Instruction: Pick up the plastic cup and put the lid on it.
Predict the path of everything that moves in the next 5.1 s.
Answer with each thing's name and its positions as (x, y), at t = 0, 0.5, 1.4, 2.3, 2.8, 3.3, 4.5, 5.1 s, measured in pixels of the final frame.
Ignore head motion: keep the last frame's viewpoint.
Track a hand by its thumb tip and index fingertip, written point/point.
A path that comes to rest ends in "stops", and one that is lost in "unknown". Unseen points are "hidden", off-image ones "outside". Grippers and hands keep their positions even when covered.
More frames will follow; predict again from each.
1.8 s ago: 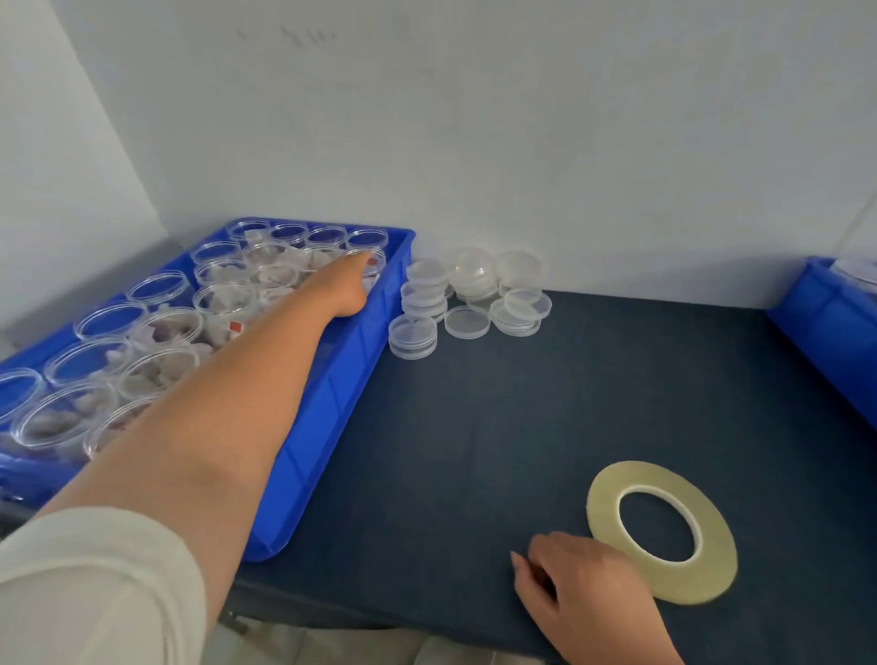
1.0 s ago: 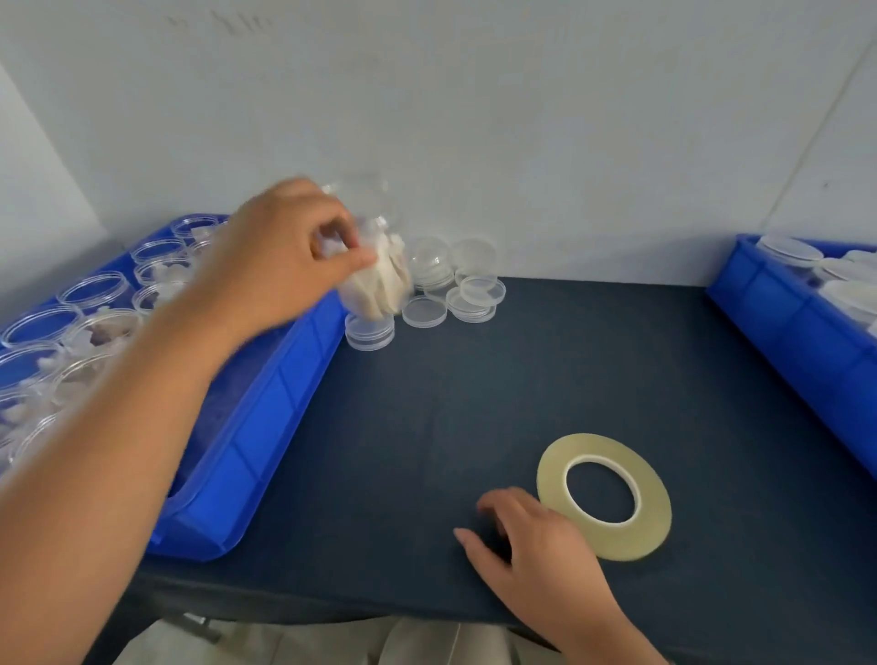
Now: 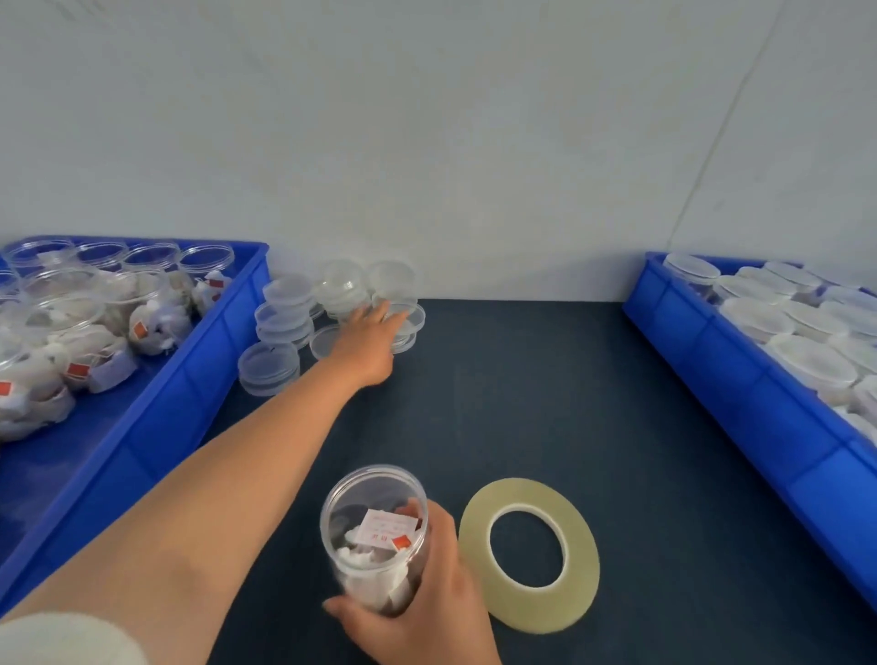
clear plastic cup of tea bags: (377, 543) (377, 539) (394, 561) (392, 578) stops
translucent round lid: (406, 317) (384, 325) (405, 514) (382, 523) (383, 520) (400, 558) (391, 552) (387, 549)
left hand: (384, 350)/(404, 310) (379, 329)/(370, 328) (424, 505)/(405, 414) (405, 574)/(395, 459) (428, 537)/(394, 476) (467, 613)/(435, 570) (470, 583)/(403, 477) (444, 562)/(441, 502)
right hand: (321, 630)/(392, 510) (322, 621)/(387, 510) (323, 623)/(378, 528) (336, 620)/(386, 531) (334, 623)/(378, 544) (325, 631)/(377, 528) (322, 638)/(360, 538) (337, 627)/(374, 525)

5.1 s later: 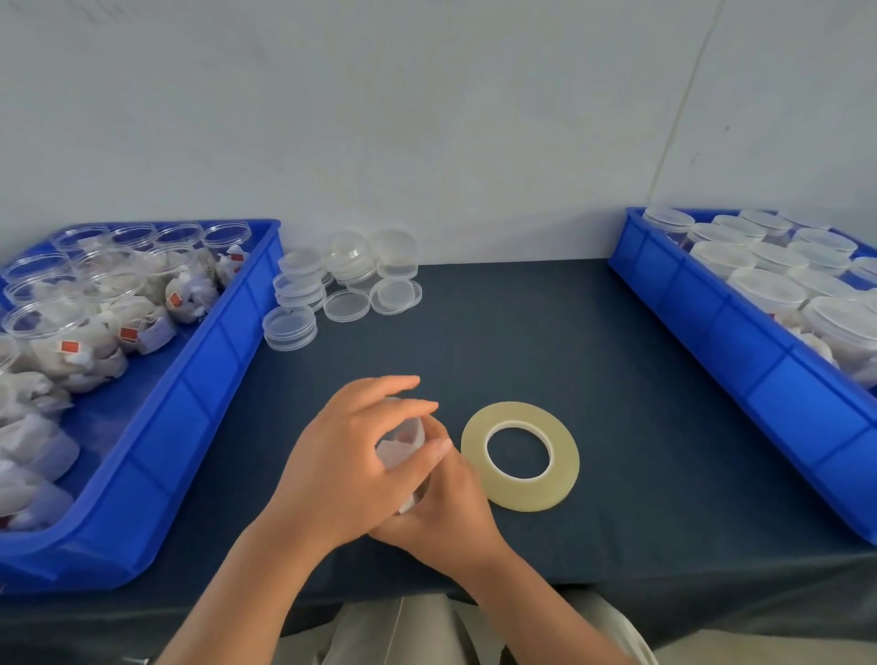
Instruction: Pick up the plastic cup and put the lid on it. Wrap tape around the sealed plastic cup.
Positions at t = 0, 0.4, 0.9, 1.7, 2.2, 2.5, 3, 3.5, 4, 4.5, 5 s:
clear plastic cup of tea bags: (403, 466) (401, 452) (413, 443) (416, 460) (405, 453) (405, 453) (405, 453) (405, 453) (428, 497) (430, 499) (429, 506)
translucent round lid: (397, 433) (400, 426) (413, 421) (402, 407) (403, 424) (403, 424) (403, 424) (403, 424) (431, 430) (436, 433) (435, 439)
yellowish tape roll: (519, 455) (519, 455) (519, 455) (532, 466) (525, 484) (538, 475) (521, 515) (548, 468) (514, 453) (510, 439) (509, 445)
left hand: (441, 434)/(439, 399) (429, 417)/(414, 401) (434, 428)/(431, 408) (469, 455)/(469, 415) (507, 482)/(494, 440) (486, 475)/(489, 461) (472, 491)/(477, 498) (436, 462)/(341, 395) (434, 426)/(406, 390) (444, 431)/(432, 403) (474, 456)/(425, 407)
right hand: (362, 500)/(387, 426) (357, 496)/(392, 446) (358, 488)/(410, 404) (526, 493)/(539, 430) (543, 527)/(528, 454) (512, 531)/(512, 465) (496, 552)/(496, 473) (520, 490)/(508, 502) (483, 457)/(493, 486) (473, 444)/(478, 464) (480, 451)/(480, 467)

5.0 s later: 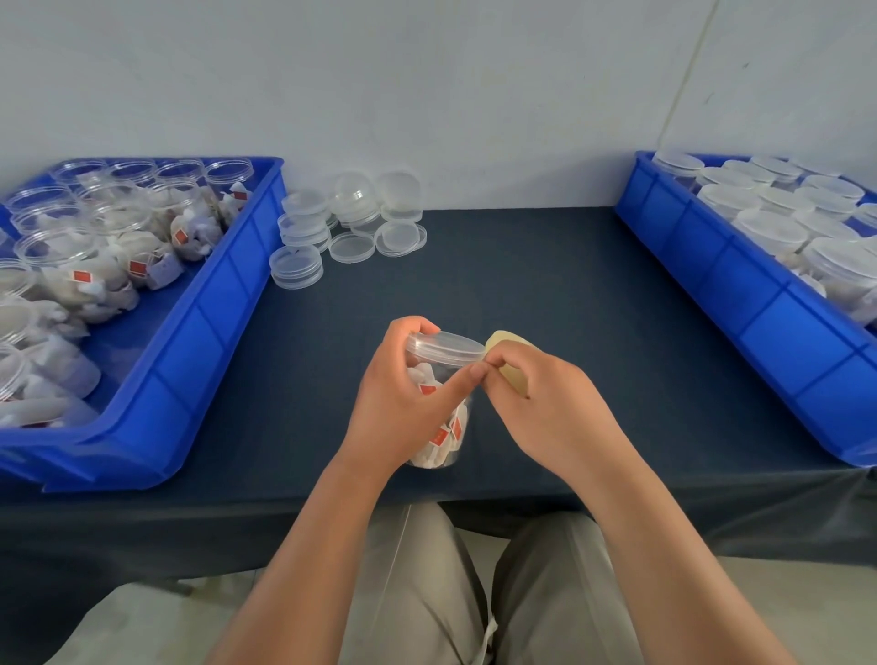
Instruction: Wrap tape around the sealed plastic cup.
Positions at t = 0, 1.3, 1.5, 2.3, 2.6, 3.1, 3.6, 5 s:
clear plastic cup of tea bags: (440, 404) (428, 427) (432, 437) (459, 422) (458, 425) (438, 440) (443, 446) (426, 462)
translucent round lid: (445, 348) (440, 358) (447, 363) (467, 365) (465, 363) (454, 376) (460, 371) (444, 380)
yellowish tape roll: (513, 365) (526, 371) (526, 375) (525, 389) (563, 451) (538, 395) hidden (507, 428)
left hand: (482, 362)/(436, 323) (428, 350)/(434, 340) (423, 349)/(428, 321) (497, 378)/(444, 326) (512, 382)/(448, 326) (460, 356)/(450, 347) (431, 345)/(476, 380) (402, 346)/(452, 375)
right hand: (486, 367)/(485, 382) (494, 363)/(485, 373) (495, 368)/(483, 374) (485, 387)/(492, 370) (515, 361)/(489, 355) (520, 393)/(508, 375) (485, 379)/(461, 366) (492, 396)/(465, 376)

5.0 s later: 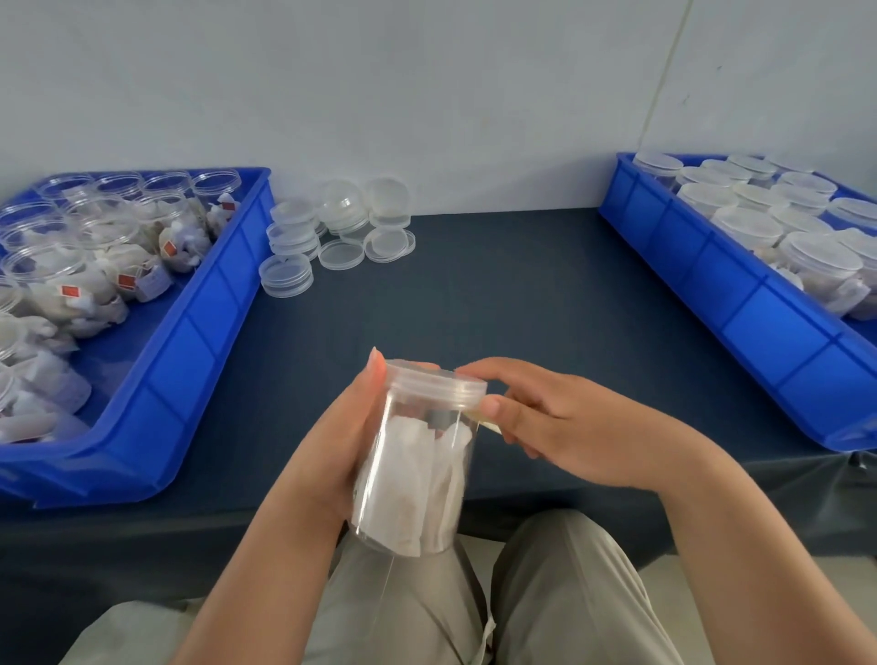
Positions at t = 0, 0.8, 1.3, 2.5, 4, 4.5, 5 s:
clear plastic cup of tea bags: (418, 462) (422, 438) (411, 448) (414, 437) (399, 415) (426, 422) hidden
translucent round lid: (433, 381) (432, 370) (421, 370) (416, 374) (378, 349) (413, 377) hidden
yellowish tape roll: (496, 426) (501, 398) (513, 376) (503, 389) (538, 377) stops
left hand: (391, 349)/(442, 376) (464, 388)/(424, 330) (417, 356)/(426, 347) (465, 404)/(411, 345) (416, 351)/(372, 319) (434, 388)/(420, 364) unknown
right hand: (480, 395)/(454, 377) (465, 395)/(463, 355) (494, 378)/(477, 358) (485, 404)/(480, 420) (485, 395)/(476, 369) (423, 394)/(431, 351) unknown

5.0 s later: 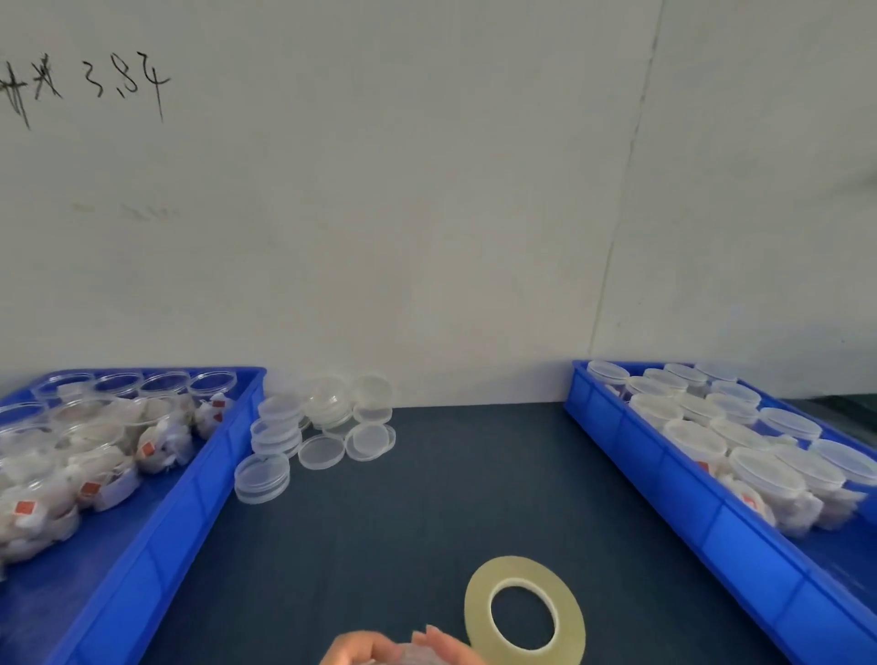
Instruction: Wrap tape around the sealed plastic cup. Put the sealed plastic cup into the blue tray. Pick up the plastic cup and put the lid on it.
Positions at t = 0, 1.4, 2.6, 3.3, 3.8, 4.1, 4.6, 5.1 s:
clear plastic cup of tea bags: hidden (413, 660) (582, 489) (787, 520) (799, 511) hidden hidden hidden
translucent round lid: hidden (401, 595) (620, 460) (789, 495) (803, 490) hidden hidden hidden
clear plastic cup of tea bags: (27, 500) (27, 500) (27, 500) (27, 500) (27, 500) (27, 500) (27, 500) (11, 487)

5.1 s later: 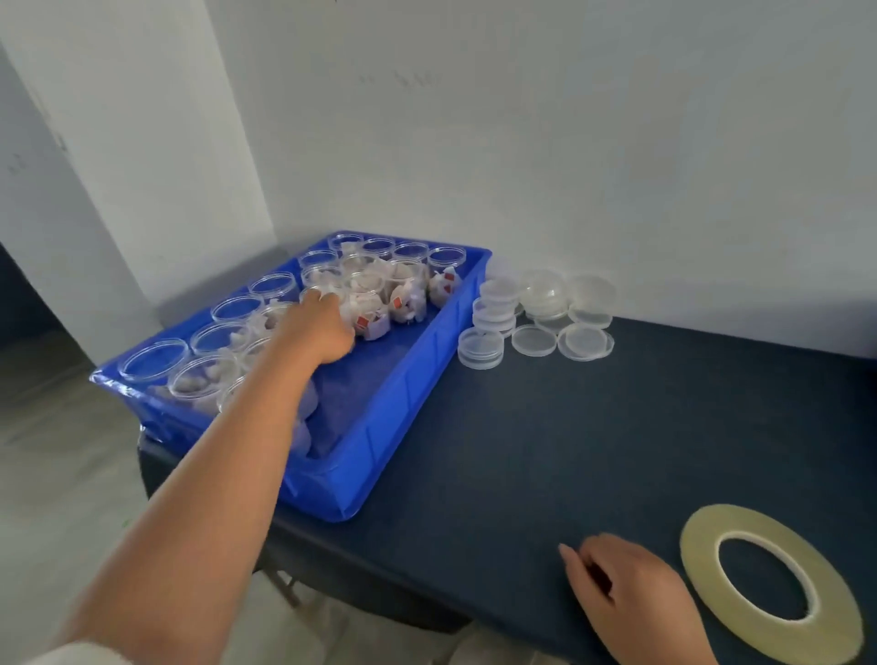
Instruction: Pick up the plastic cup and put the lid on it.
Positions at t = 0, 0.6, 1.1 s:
clear plastic cup of tea bags: (326, 304) (348, 286) (606, 483)
left hand: (346, 338)/(330, 317) (347, 287)/(342, 293) (595, 495)/(592, 494)
right hand: (566, 571)/(600, 595) (564, 555)/(598, 589) (545, 535)/(606, 457)

